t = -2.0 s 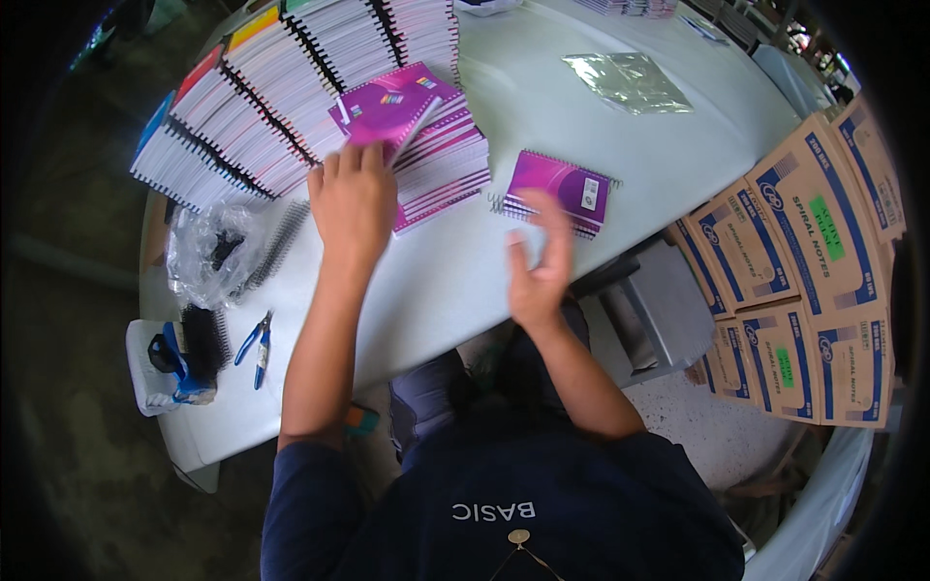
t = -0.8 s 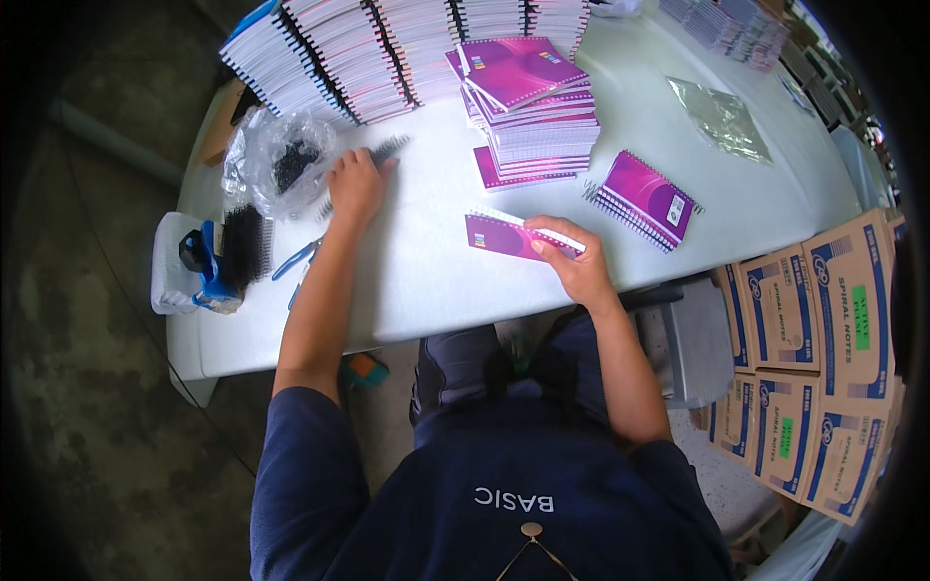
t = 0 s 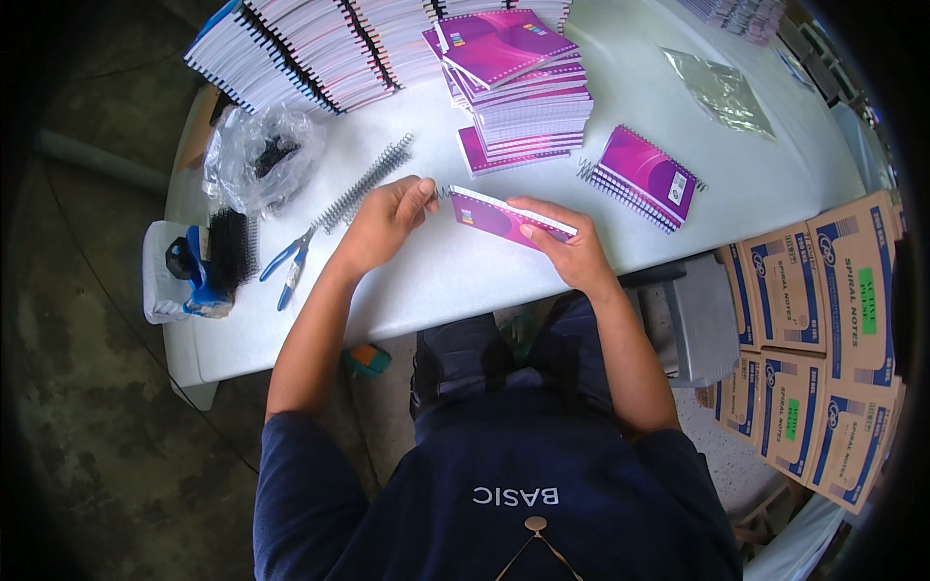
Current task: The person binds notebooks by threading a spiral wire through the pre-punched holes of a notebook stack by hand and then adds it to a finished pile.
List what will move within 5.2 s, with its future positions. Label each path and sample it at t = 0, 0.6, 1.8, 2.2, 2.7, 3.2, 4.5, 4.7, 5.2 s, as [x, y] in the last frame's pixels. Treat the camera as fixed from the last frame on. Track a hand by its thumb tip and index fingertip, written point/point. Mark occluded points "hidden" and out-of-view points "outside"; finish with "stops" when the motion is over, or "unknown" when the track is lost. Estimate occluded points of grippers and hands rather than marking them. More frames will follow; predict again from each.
purple notebook: [509, 219] [494, 235] [461, 320] [469, 284] [461, 305] [480, 278] [646, 170] [658, 166] [646, 170]
spiral wire coil: [433, 193] [429, 213] [345, 284] [404, 254] [440, 299] [403, 236] [645, 164] [648, 190] [635, 191]
left hand: [433, 187]/[428, 213] [438, 227]/[443, 201] [470, 351]/[405, 268] [490, 359]/[445, 274] [489, 322]/[415, 220] [504, 334]/[447, 230] [608, 169]/[612, 140] [630, 183]/[630, 151] [620, 160]/[596, 126]
right hand: [523, 229]/[509, 201] [511, 245]/[497, 221] [467, 312]/[445, 296] [479, 300]/[464, 273] [472, 303]/[457, 255] [472, 280]/[473, 230] [664, 207]/[675, 181] [679, 218]/[679, 189] [662, 211]/[687, 192]

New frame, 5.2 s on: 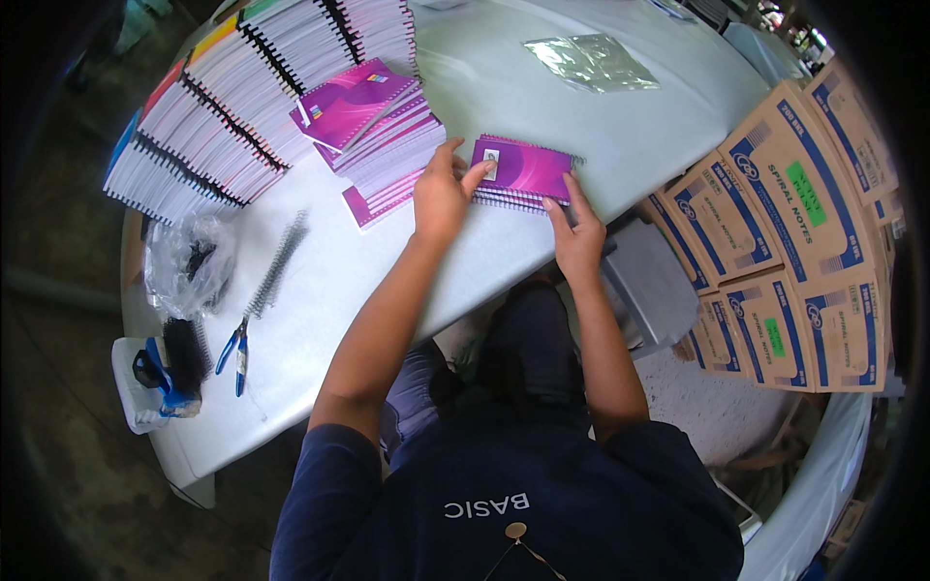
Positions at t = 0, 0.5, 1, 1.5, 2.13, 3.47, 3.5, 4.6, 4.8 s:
purple notebook: [357, 103] [449, 188] [411, 268] [402, 270] [403, 261] [372, 344] [373, 345] [387, 353] [379, 334]
spiral wire coil: hidden hidden hidden [276, 245] [328, 277] [311, 343] [308, 344] [330, 347] [341, 325]
left hand: [492, 170]/[463, 146] [418, 244]/[396, 208] [372, 291]/[370, 262] [278, 256]/[268, 254] [328, 273]/[332, 280] [371, 341]/[275, 298] [388, 362]/[308, 310] [414, 381]/[353, 322] [437, 410]/[396, 342]
right hand: [550, 202]/[571, 174] [427, 259]/[450, 200] [420, 268]/[414, 247] [415, 274]/[397, 254] [421, 263]/[404, 246] [391, 336]/[368, 323] [393, 335]/[371, 322] [392, 344]/[365, 331] [389, 343]/[367, 324]

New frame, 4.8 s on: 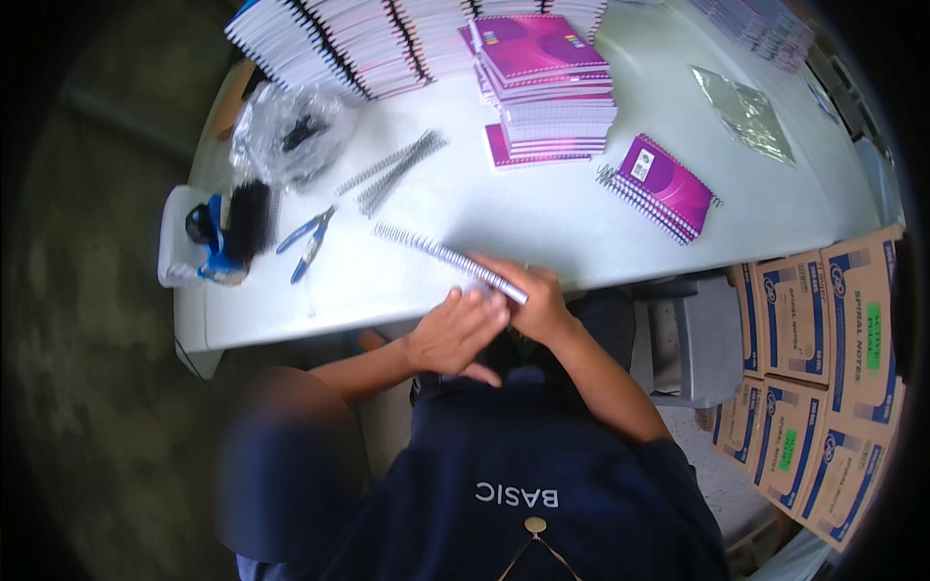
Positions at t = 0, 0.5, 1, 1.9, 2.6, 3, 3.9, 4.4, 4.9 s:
purple notebook: [477, 276] [523, 268] [545, 267] [672, 178] stops
purple notebook: [538, 46] [538, 46] [538, 46] [538, 46] [542, 84] [550, 152] [481, 223] [492, 223] [495, 222]
spiral wire coil: [440, 251] [437, 229] [537, 235] [688, 161] [683, 155] stops
spiral wire coil: hidden hidden hidden hidden hidden hidden [396, 161] [401, 198] [396, 199]
left hand: [495, 373]/[490, 291] [519, 285]/[529, 251] [554, 257]/[558, 198] [644, 160]/[629, 150] [530, 132]/[542, 104] [531, 173]/[529, 153] [400, 174]/[395, 148] [409, 198]/[413, 208] [402, 182]/[402, 221]
right hand: [481, 288]/[469, 261] [494, 279]/[487, 258] [548, 264]/[554, 236] [707, 198]/[709, 195] [606, 212]/[652, 176] [518, 196]/[584, 138] [493, 240]/[489, 198] [508, 232]/[498, 200] [508, 235]/[499, 206]

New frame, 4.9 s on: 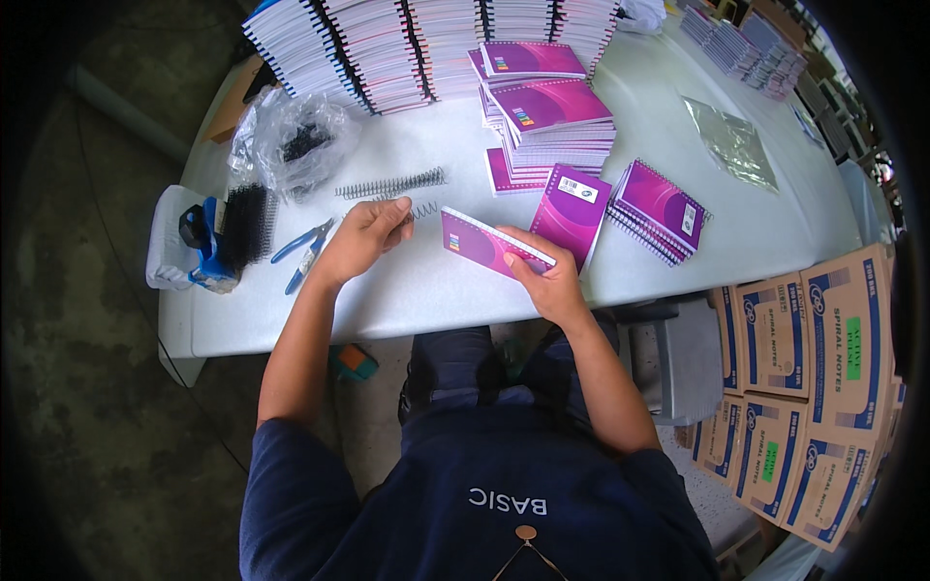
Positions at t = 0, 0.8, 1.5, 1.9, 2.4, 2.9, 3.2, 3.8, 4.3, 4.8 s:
purple notebook: [493, 244] [489, 254] [460, 297] [457, 319] [477, 306] [489, 313] [502, 296] [502, 290] [683, 183] [669, 200]
spiral wire coil: [400, 216] [396, 227] [382, 245] [396, 285] [421, 264] [422, 258] [414, 269] [411, 265] [680, 200] [660, 217]
left hand: [408, 200]/[404, 238] [433, 240]/[430, 224] [458, 368]/[437, 277] [453, 348]/[404, 261] [478, 395]/[481, 317] [510, 358]/[486, 260] [493, 309]/[507, 279] [502, 300]/[506, 281] [665, 205]/[670, 188] [549, 228]/[523, 179]
right hand: [507, 258]/[500, 228] [501, 265]/[493, 239] [480, 298]/[465, 274] [471, 320]/[447, 298] [483, 313]/[481, 265] [463, 308]/[487, 245] [477, 295]/[513, 223] [474, 294]/[501, 226] [706, 234]/[709, 209] [535, 297]/[566, 242]

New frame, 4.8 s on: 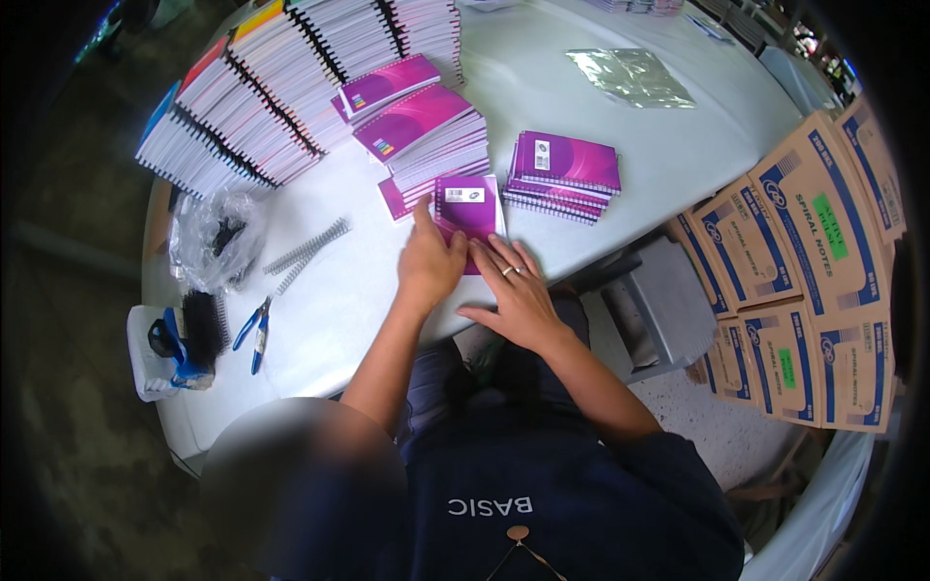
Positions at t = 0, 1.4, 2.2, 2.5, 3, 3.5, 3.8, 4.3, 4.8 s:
purple notebook: [469, 218] [434, 251] [430, 254] [426, 261] [416, 302] [399, 343] [403, 349] [414, 345] [391, 314]
spiral wire coil: hidden [338, 252] [325, 281] [324, 265] [318, 294] [305, 326] [312, 321] [380, 342] [366, 307]
left hand: [458, 235]/[420, 199] [338, 262]/[352, 260] [350, 233]/[348, 274] [365, 250]/[362, 245] [433, 382]/[397, 315] [407, 368]/[333, 309] [426, 390]/[359, 328] [406, 343]/[317, 286] [462, 387]/[437, 330]
right hand: [465, 305]/[473, 244] [448, 254]/[436, 232] [446, 257]/[433, 237] [443, 262]/[429, 243] [434, 301]/[420, 280] [421, 338]/[395, 325] [415, 344]/[388, 332] [416, 341]/[393, 323] [409, 323]/[396, 291]

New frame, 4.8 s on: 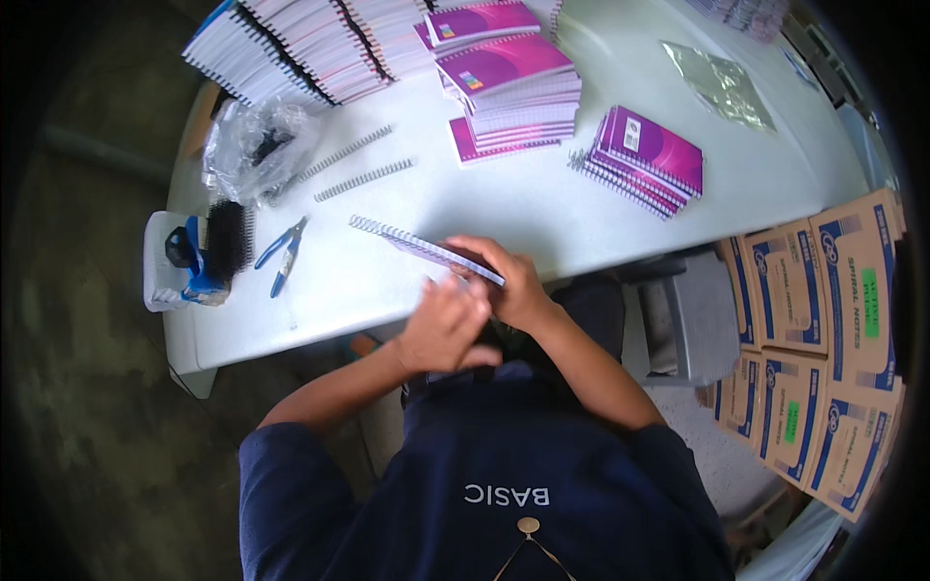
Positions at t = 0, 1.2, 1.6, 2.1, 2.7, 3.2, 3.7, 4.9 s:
purple notebook: [445, 259] [478, 250] [525, 217] [677, 112] [645, 148] [639, 139] [647, 141] [647, 141]
purple notebook: [504, 64] [504, 64] [504, 64] [504, 64] [504, 64] [504, 64] [536, 203] [509, 209]
spiral wire coil: [421, 245] [394, 249] [498, 218] [684, 91] [658, 129] [649, 118] stops
spiral wire coil: [365, 179] [365, 179] [365, 179] [365, 179] [365, 179] [365, 179] [365, 179] [404, 208]
left hand: [497, 353]/[488, 287] [481, 264]/[481, 245] [556, 231]/[531, 204] [687, 147]/[687, 134] [603, 115]/[596, 132] [604, 119]/[589, 114] [491, 218]/[519, 183] [428, 170]/[429, 194]
right hand: [460, 272]/[455, 236] [457, 265]/[453, 249] [530, 232]/[526, 212] [730, 194]/[727, 182] [684, 165]/[690, 166] [682, 157]/[687, 150] [577, 172]/[552, 160] [518, 215]/[509, 192]

